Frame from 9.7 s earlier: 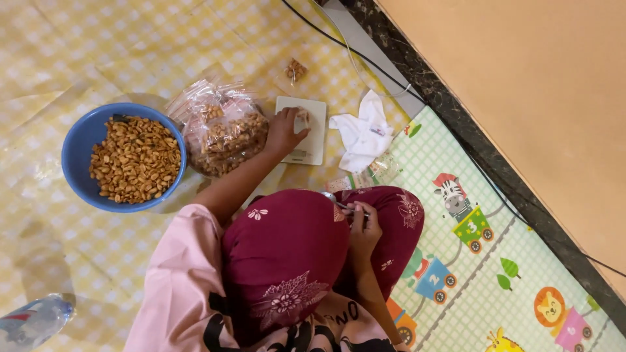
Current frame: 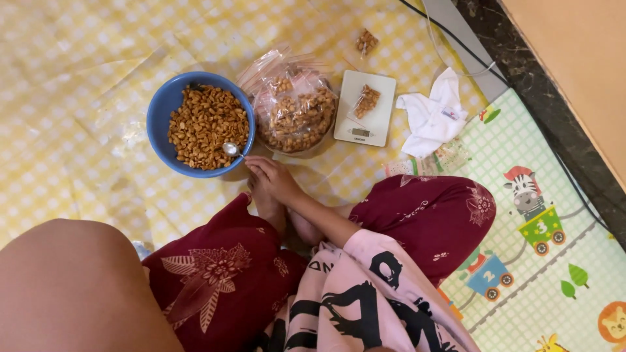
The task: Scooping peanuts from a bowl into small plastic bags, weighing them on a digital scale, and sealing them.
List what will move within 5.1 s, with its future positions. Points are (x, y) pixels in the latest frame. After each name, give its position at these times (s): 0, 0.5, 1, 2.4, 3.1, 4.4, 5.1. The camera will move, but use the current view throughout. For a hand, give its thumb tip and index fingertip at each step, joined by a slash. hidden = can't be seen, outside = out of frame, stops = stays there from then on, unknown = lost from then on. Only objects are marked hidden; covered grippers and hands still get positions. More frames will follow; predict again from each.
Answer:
small zip bag of peanuts: (364, 104) (364, 104) (359, 103) (360, 100) (360, 100) (366, 134) (383, 201)
right hand: (252, 168)/(244, 162) (310, 149)/(309, 138) (353, 126)/(359, 113) (379, 125)/(381, 117) (374, 177)/(369, 171) (371, 142)/(373, 137) (392, 198)/(402, 171)

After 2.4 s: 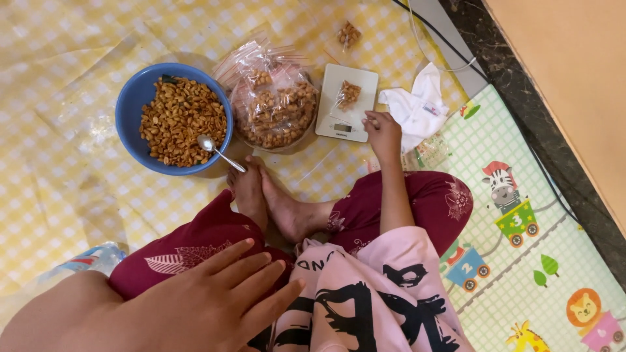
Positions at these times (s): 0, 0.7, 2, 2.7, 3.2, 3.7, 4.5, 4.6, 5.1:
small zip bag of peanuts: (346, 97) (346, 97) (351, 132) (370, 201) (372, 197) (373, 198) (371, 207) stops
left hand: (262, 326)/(292, 280) (269, 340)/(293, 280) (314, 266)/(340, 210) (363, 197)/(370, 194) (371, 204)/(372, 192) (368, 184)/(372, 191) (377, 197)/(363, 211) (376, 197)/(364, 213) (373, 191)/(369, 208)
right hand: (364, 123)/(366, 115) (358, 174)/(353, 168) (357, 140)/(358, 135) (379, 199)/(390, 171) (382, 185)/(387, 181) (386, 185)/(387, 181) (387, 188)/(385, 188) (387, 188)/(386, 188) (402, 187)/(394, 187)

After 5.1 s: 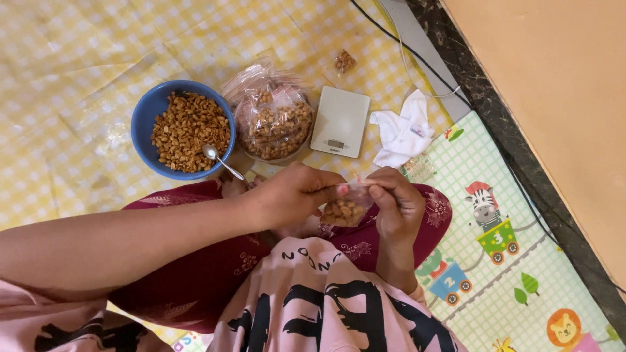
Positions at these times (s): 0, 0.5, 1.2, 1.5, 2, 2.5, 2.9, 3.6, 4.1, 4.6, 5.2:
small zip bag of peanuts: (345, 203) (346, 196) (339, 198) (339, 192) (340, 191) (341, 191) (336, 189) (344, 201) (345, 201) (350, 200) (358, 212)
left hand: (341, 185)/(338, 201) (342, 193)/(350, 185) (339, 189)/(337, 184) (341, 191)/(341, 182) (339, 193)/(342, 184) (342, 195)/(345, 183) (340, 190)/(346, 181) (339, 201)/(334, 198) (338, 199)/(326, 198) (335, 195)/(327, 195) (343, 208)/(336, 206)
right hand: (370, 186)/(364, 186) (360, 190)/(361, 191) (360, 186)/(359, 177) (360, 189)/(365, 182) (354, 195)/(368, 176) (353, 192)/(372, 182) (351, 193)/(375, 176) (342, 205)/(372, 178) (358, 208)/(390, 184) (366, 207)/(399, 191) (354, 214)/(391, 171)

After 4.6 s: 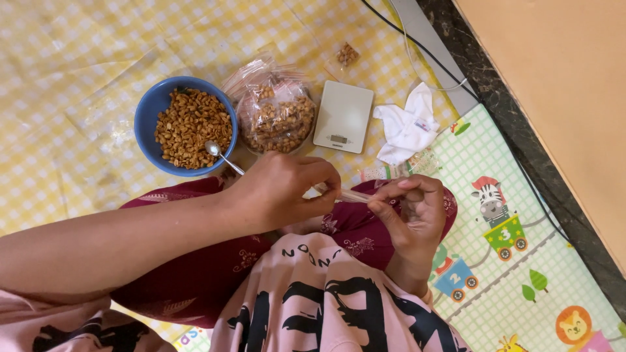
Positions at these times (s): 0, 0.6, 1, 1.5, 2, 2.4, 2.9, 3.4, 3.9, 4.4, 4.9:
small zip bag of peanuts: (350, 197) (358, 209) (354, 208) (353, 208) (350, 211) (350, 211) (354, 209) (349, 193) (342, 189) (333, 184) (331, 182)
left hand: (334, 191)/(327, 192) (342, 205)/(336, 202) (343, 206)/(339, 207) (342, 203)/(339, 205) (342, 207)/(338, 209) (340, 205)/(336, 206) (338, 203)/(336, 200) (344, 195)/(345, 181) (341, 190)/(347, 180) (335, 184)/(342, 174) (335, 186)/(329, 165)
right hand: (368, 203)/(401, 186) (355, 211)/(392, 167) (348, 211)/(384, 177) (347, 209)/(398, 167) (348, 211)/(392, 169) (359, 213)/(397, 174) (373, 213)/(409, 181) (372, 201)/(401, 172) (359, 193)/(367, 174) (358, 191)/(362, 177) (355, 196)/(363, 188)

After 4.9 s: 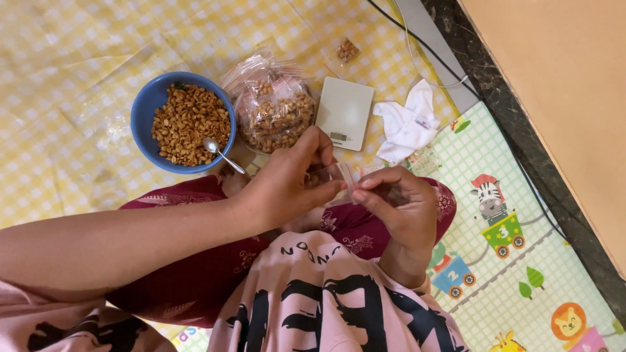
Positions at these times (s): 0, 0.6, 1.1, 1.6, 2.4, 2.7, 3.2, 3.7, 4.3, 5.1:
left hand: (337, 184)/(331, 163) (341, 188)/(339, 185) (345, 185)/(342, 183) (348, 185)/(344, 182) (339, 182)/(337, 181) (338, 179)/(337, 181) (337, 190)/(338, 182) (334, 195)/(335, 187) (339, 193)/(334, 186) (329, 167)/(325, 169)
right hand: (356, 194)/(364, 186) (343, 197)/(362, 197) (348, 194)/(366, 191) (357, 190)/(355, 190) (345, 191)/(348, 181) (345, 190)/(347, 180) (356, 180)/(355, 173) (354, 188)/(363, 167) (345, 192)/(369, 172) (346, 175)/(361, 175)

